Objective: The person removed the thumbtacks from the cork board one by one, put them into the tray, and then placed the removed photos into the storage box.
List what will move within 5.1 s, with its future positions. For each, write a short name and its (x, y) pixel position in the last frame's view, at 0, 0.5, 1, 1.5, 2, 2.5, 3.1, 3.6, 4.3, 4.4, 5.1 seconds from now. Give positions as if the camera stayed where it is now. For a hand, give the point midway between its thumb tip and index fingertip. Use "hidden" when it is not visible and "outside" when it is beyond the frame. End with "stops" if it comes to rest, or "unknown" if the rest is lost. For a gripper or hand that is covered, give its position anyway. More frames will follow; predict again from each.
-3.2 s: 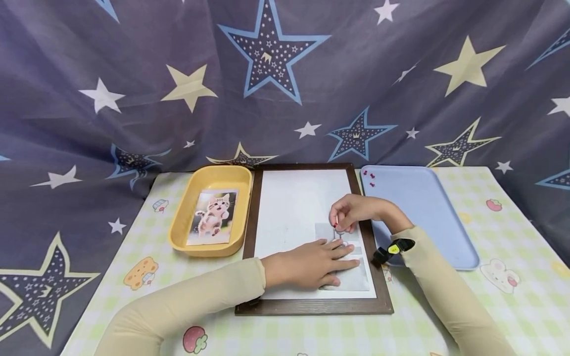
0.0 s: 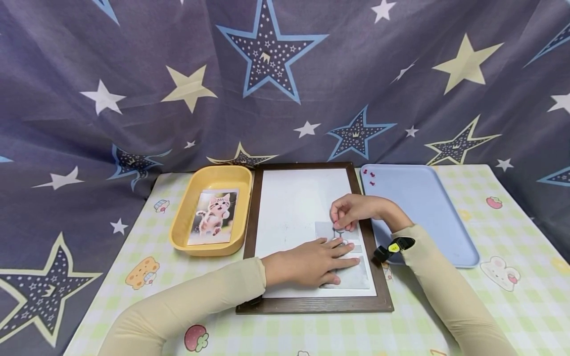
red thumbtack: (335, 224) (335, 224) (335, 224) (335, 224) (335, 224) (336, 223) (336, 223) (336, 223) (336, 222) (336, 221) (338, 209)
right hand: (328, 225) (329, 225) (329, 225) (329, 225) (329, 225) (330, 225) (329, 224) (329, 223) (329, 222) (330, 220) (333, 210)

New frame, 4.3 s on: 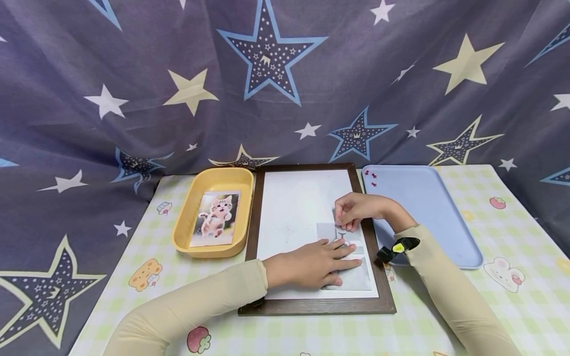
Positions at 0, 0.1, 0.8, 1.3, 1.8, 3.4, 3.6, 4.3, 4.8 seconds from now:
red thumbtack: (338, 223) (338, 222) (340, 210) (356, 190) (371, 175) (387, 176) (386, 178) (383, 183) (383, 184)
right hand: (331, 223) (331, 221) (334, 211) (351, 191) (363, 176) (378, 175) (377, 175) (375, 179) (376, 180)

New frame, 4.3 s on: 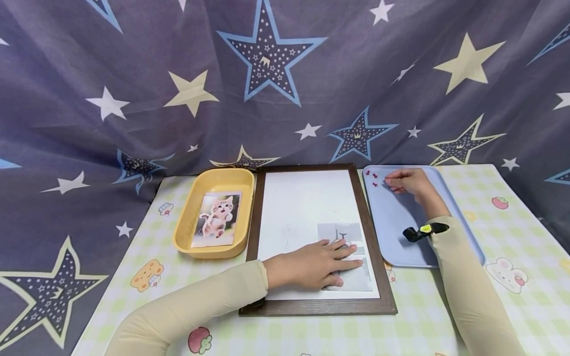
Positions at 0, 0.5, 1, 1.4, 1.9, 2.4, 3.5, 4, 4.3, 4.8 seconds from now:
right hand: (376, 179) (377, 180) (376, 182) (376, 182) (376, 183) (376, 181) (373, 172) (360, 170) (354, 173) (343, 180)

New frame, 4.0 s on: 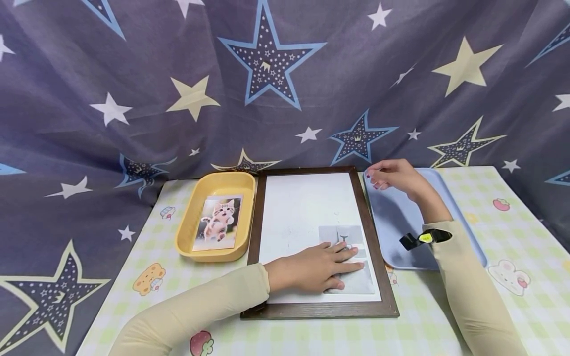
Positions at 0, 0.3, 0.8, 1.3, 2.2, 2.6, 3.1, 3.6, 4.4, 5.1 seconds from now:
pale gray photo of a white cat: (346, 259) (346, 259) (346, 259) (346, 259) (346, 259) (346, 259) (346, 259) (346, 259) (344, 257) (337, 247)
right hand: (361, 173) (354, 176) (343, 183) (333, 212) (336, 227) (340, 227) (343, 228) (343, 231) (342, 230) (338, 219)

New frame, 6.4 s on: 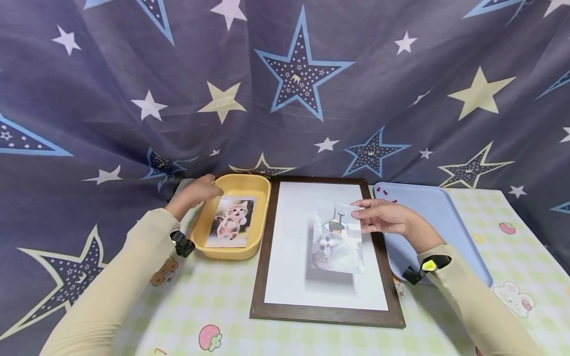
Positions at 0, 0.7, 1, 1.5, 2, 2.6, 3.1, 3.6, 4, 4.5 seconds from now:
pale gray photo of a white cat: (338, 238) (330, 232) (323, 227) (309, 222) (295, 215) (282, 209) (267, 205) (254, 208) (248, 208) (247, 210)
left hand: (211, 185) (204, 198) stops
right hand: (344, 211) (337, 204) (332, 202) (320, 197) (309, 191) (298, 185) (283, 182) (265, 184) (258, 185) (255, 188)

